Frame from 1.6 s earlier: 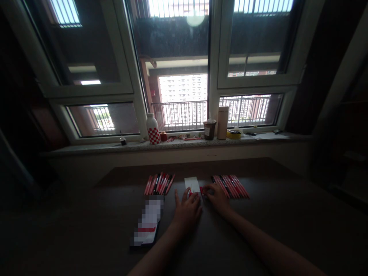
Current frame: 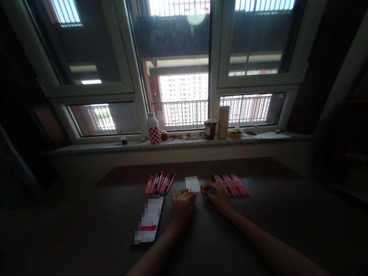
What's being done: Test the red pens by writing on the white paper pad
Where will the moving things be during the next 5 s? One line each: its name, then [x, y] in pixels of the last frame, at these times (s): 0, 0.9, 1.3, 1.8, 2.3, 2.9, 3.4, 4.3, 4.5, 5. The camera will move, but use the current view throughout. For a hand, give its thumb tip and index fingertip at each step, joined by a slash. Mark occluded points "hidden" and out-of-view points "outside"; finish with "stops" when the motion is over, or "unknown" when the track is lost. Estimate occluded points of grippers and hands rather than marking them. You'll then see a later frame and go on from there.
right hand: [204, 191]/[203, 190] [200, 192]/[199, 192] [199, 193]/[198, 193] [199, 194]/[197, 195] [199, 194]/[197, 195] [199, 193]/[196, 191] [209, 194]/[199, 194] [209, 193]/[202, 192] [209, 192]/[203, 190] [206, 193]/[200, 193]

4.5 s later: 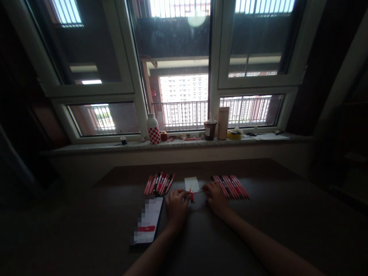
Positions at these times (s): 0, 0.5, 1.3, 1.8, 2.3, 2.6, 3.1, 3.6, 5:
clear pen barrel: [196, 192] [196, 193] [195, 194] [195, 193] [205, 189] [205, 189] [199, 190] [199, 195] [200, 194]
left hand: [190, 195]/[191, 195] [191, 197]/[192, 196] [192, 198]/[193, 196] [191, 197]/[192, 195] [191, 197]/[192, 197] [190, 196]/[191, 196] [192, 199]/[191, 195] [193, 201]/[192, 196] [195, 203]/[195, 201]
right hand: [209, 192]/[202, 191] [206, 194]/[199, 193] [201, 195]/[197, 195] [202, 194]/[198, 193] [205, 186]/[205, 184] [205, 186]/[205, 184] [203, 191]/[201, 190] [204, 196]/[201, 195] [206, 194]/[204, 194]

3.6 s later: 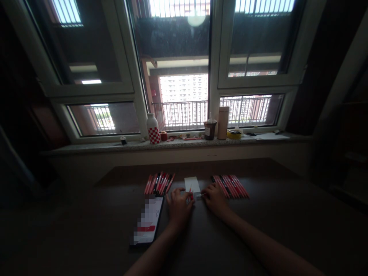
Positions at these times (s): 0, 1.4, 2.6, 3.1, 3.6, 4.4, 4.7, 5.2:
left hand: [193, 201]/[192, 196] [195, 203]/[195, 201] [185, 194]/[187, 193] [185, 194]/[187, 193] [184, 195]/[186, 196] [184, 194]/[185, 196] [184, 196]/[187, 196] [189, 196]/[189, 194]

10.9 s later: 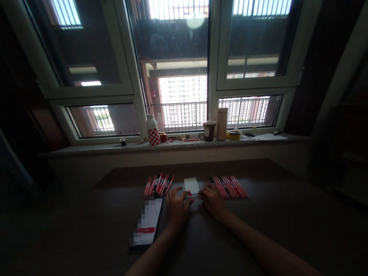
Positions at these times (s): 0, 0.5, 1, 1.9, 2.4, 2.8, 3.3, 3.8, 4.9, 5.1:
left hand: [191, 199]/[190, 193] [191, 200]/[189, 198] [190, 200]/[189, 199] [187, 195]/[186, 195] [181, 194]/[182, 192] [181, 193]/[183, 192] [182, 194]/[184, 192] [184, 195]/[187, 194] [186, 196]/[187, 192] [187, 197]/[186, 197]

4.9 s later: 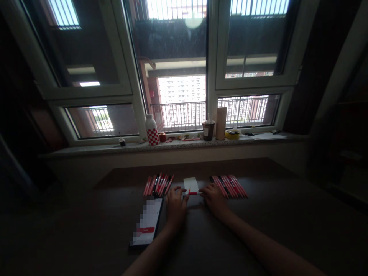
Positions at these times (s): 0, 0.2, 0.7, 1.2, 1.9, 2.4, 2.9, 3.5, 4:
clear pen barrel: [198, 192] [199, 191] [200, 191] [200, 192] [200, 192] [201, 190] [204, 189] stops
red pen grip sleeve: [193, 193] [194, 192] [194, 191] [194, 192] [195, 192] [196, 190] [199, 187] [200, 189] [200, 191]
left hand: [186, 195]/[186, 191] [187, 197]/[186, 197] [186, 200]/[186, 200] [186, 201]/[185, 199] [189, 202]/[188, 201] [183, 200]/[185, 198] [179, 197]/[180, 196] stops
right hand: [202, 194]/[198, 192] [203, 192]/[200, 191] [203, 193]/[200, 192] [203, 192]/[200, 192] [203, 192]/[201, 192] [206, 192]/[201, 189] [208, 190]/[205, 189] [209, 191]/[205, 189] [212, 193]/[205, 189]

